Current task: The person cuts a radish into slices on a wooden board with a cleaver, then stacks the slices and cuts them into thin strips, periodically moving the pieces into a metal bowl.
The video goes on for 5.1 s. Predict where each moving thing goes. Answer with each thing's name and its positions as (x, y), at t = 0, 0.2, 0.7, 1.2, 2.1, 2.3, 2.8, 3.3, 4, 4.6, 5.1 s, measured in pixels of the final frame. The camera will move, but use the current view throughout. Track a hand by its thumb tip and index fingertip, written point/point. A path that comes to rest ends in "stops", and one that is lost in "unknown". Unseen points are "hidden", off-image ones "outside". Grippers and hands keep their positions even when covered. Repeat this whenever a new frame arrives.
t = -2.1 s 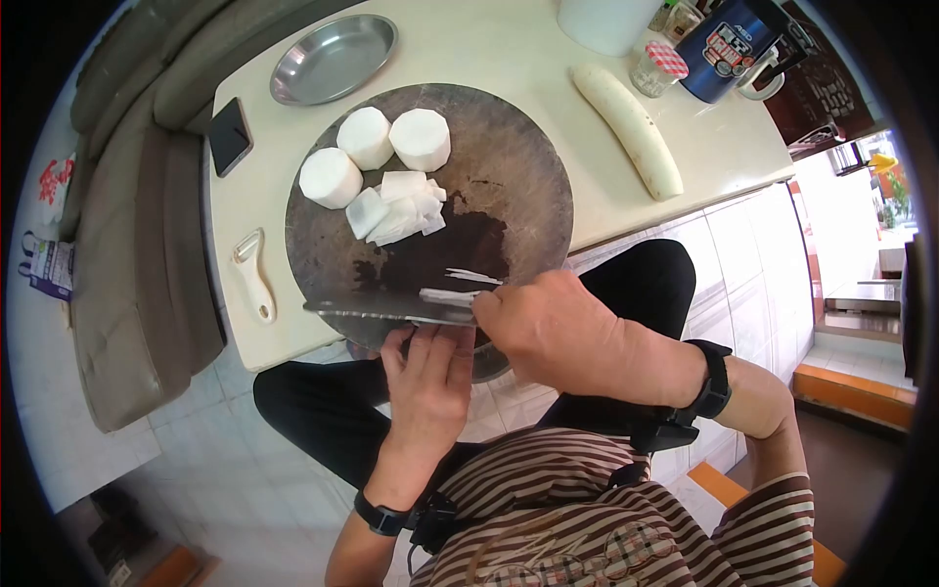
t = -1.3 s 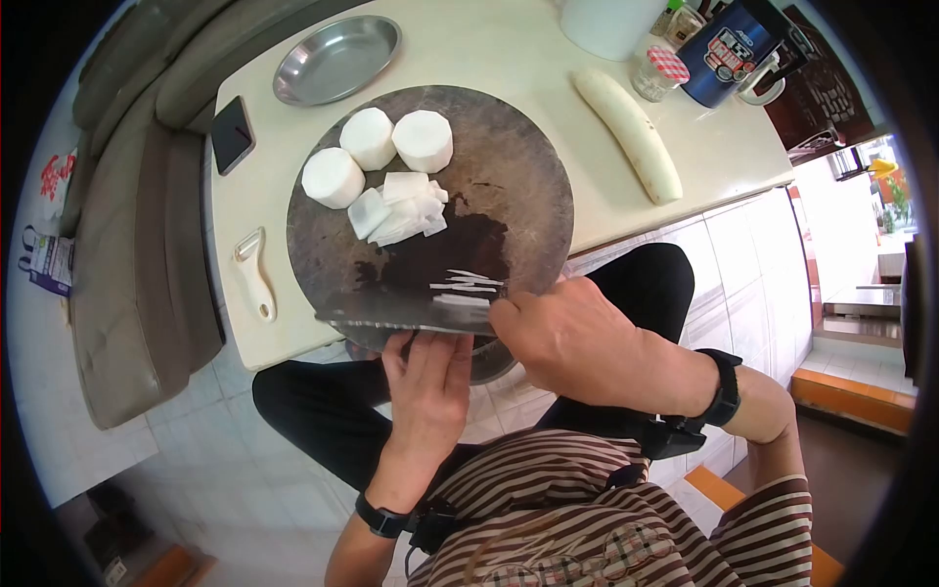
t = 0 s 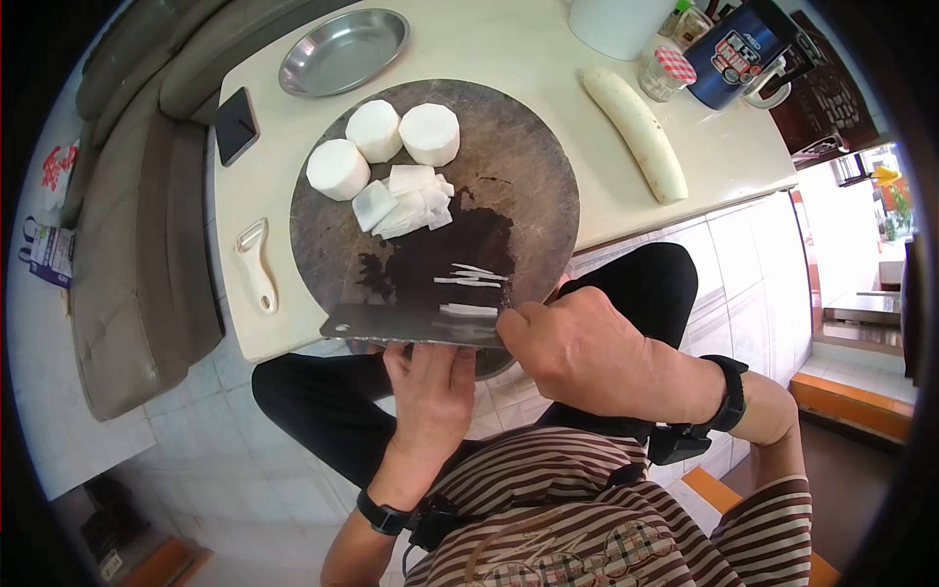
steel cleaver with black handle: (433, 326) (431, 325) (433, 325) (425, 318) (432, 322) (416, 319) (435, 325) (429, 308) (411, 318) (463, 255) (612, 208)
left hand: (461, 354)/(466, 339) (459, 358)/(464, 343) (463, 360)/(462, 342) (460, 355)/(463, 335) (461, 357)/(463, 339) (456, 364)/(464, 342) (455, 362)/(465, 338) (451, 370)/(463, 336) (453, 370)/(462, 341) (395, 275)/(434, 249) (455, 289)/(458, 260)
right hand: (541, 350)/(534, 340) (528, 351)/(529, 341) (535, 352)/(534, 343) (526, 347)/(527, 335) (543, 345)/(534, 338) (520, 343)/(513, 333) (536, 349)/(535, 339) (521, 335)/(521, 327) (506, 349)/(504, 340) (505, 314)/(526, 349) (629, 255)/(621, 267)

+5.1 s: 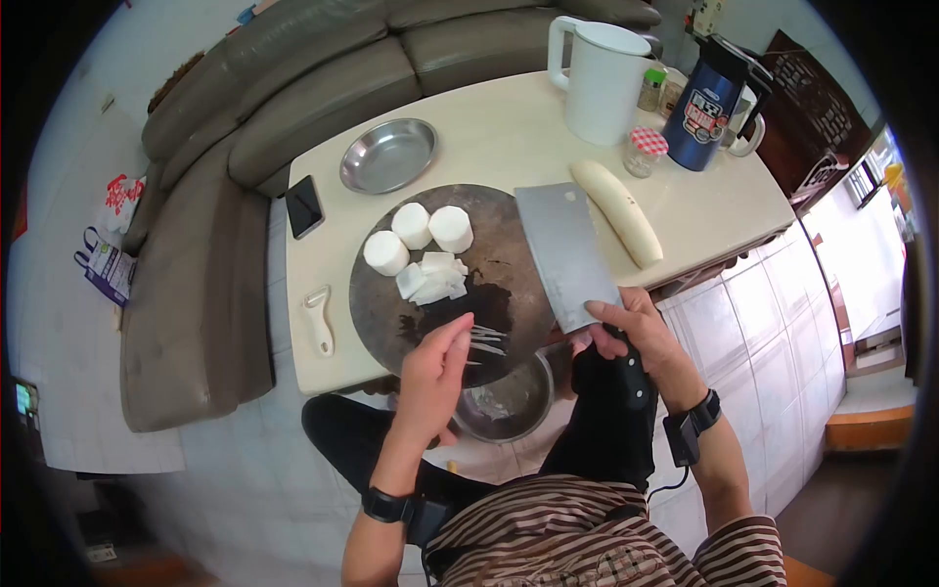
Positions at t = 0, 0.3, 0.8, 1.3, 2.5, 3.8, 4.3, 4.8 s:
steel cleaver with black handle: (572, 273) (599, 282) (593, 282) (609, 280) (616, 283) (630, 280) (636, 274) (638, 277)
bunch of thin radish strips: (486, 340) (490, 341) (491, 375) (510, 399) stops
left hand: (460, 335)/(466, 318) (488, 351)/(489, 324) (500, 391)/(506, 368) (433, 372)/(437, 353) (491, 374)/(515, 354) (486, 378)/(497, 360) (439, 287)/(433, 246) (439, 299)/(445, 279)
right hand: (588, 306)/(584, 316) (617, 309)/(610, 331) (610, 312)/(612, 329) (627, 308)/(617, 326) (635, 312)/(631, 329) (648, 313)/(644, 332) (654, 307)/(645, 323) (658, 310)/(634, 319)

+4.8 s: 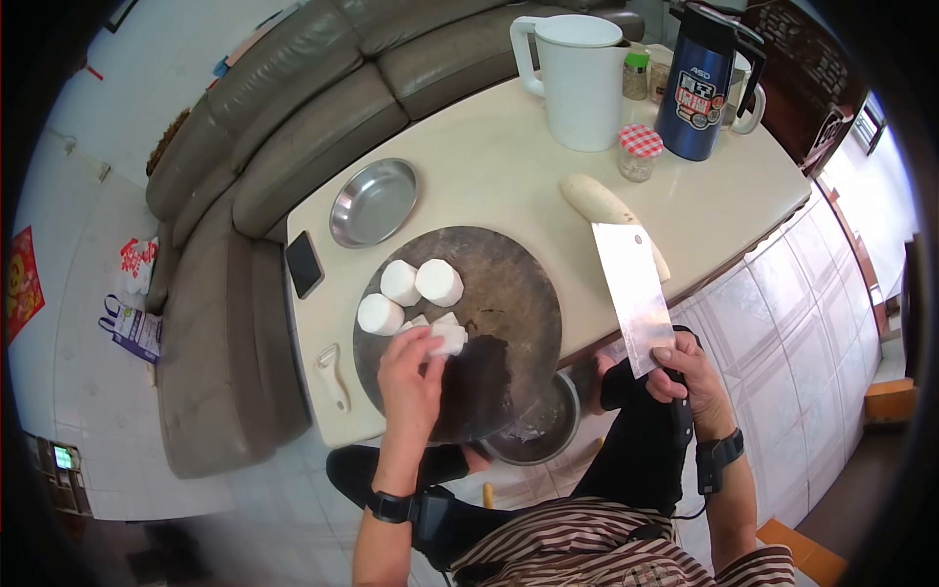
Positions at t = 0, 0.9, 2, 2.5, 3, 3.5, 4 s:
steel cleaver with black handle: (638, 313) (630, 322) (477, 428) (500, 401) (531, 402) stops
thick white radish slice: (445, 339) (428, 397) (468, 413) (464, 420) (449, 434) (453, 439) (439, 428)
left hand: (434, 358)/(435, 339) (418, 415)/(415, 405) (472, 453)/(466, 435) (466, 447)/(458, 415) (428, 428)/(429, 413) (450, 448)/(438, 426) (440, 434)/(423, 413)
right hand: (662, 347)/(638, 358) (649, 358)/(641, 374) (562, 440)/(552, 430) (559, 426)/(570, 422) (568, 438)/(585, 438) stops

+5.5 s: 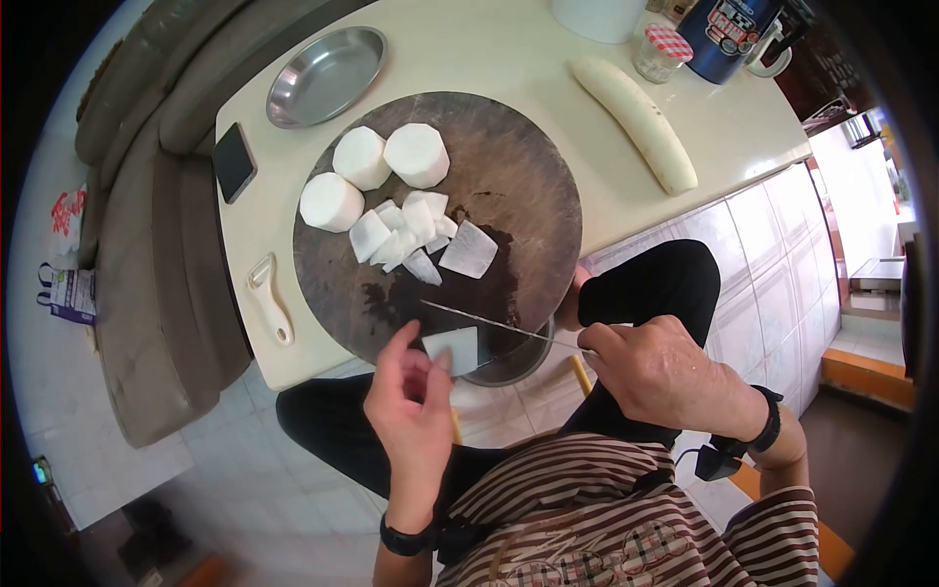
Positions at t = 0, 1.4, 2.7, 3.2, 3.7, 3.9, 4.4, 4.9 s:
steel cleaver with black handle: (514, 329) (491, 355) (423, 342) (439, 351) (419, 338) (432, 353) (410, 346) (433, 356)
thick white radish slice: (452, 351) (453, 327) hidden hidden hidden hidden hidden hidden
left hand: (441, 355)/(423, 338) (454, 380)/(461, 355) (456, 376)/(461, 359) (455, 378)/(459, 360) (452, 377)/(455, 360) stops
right hand: (612, 366)/(613, 357) (596, 395)/(596, 374) (524, 377)/(523, 361) (550, 387)/(543, 371) (532, 373)/(527, 362) (541, 386)/(539, 374) (511, 375)/(505, 360) (535, 383)/(533, 370)

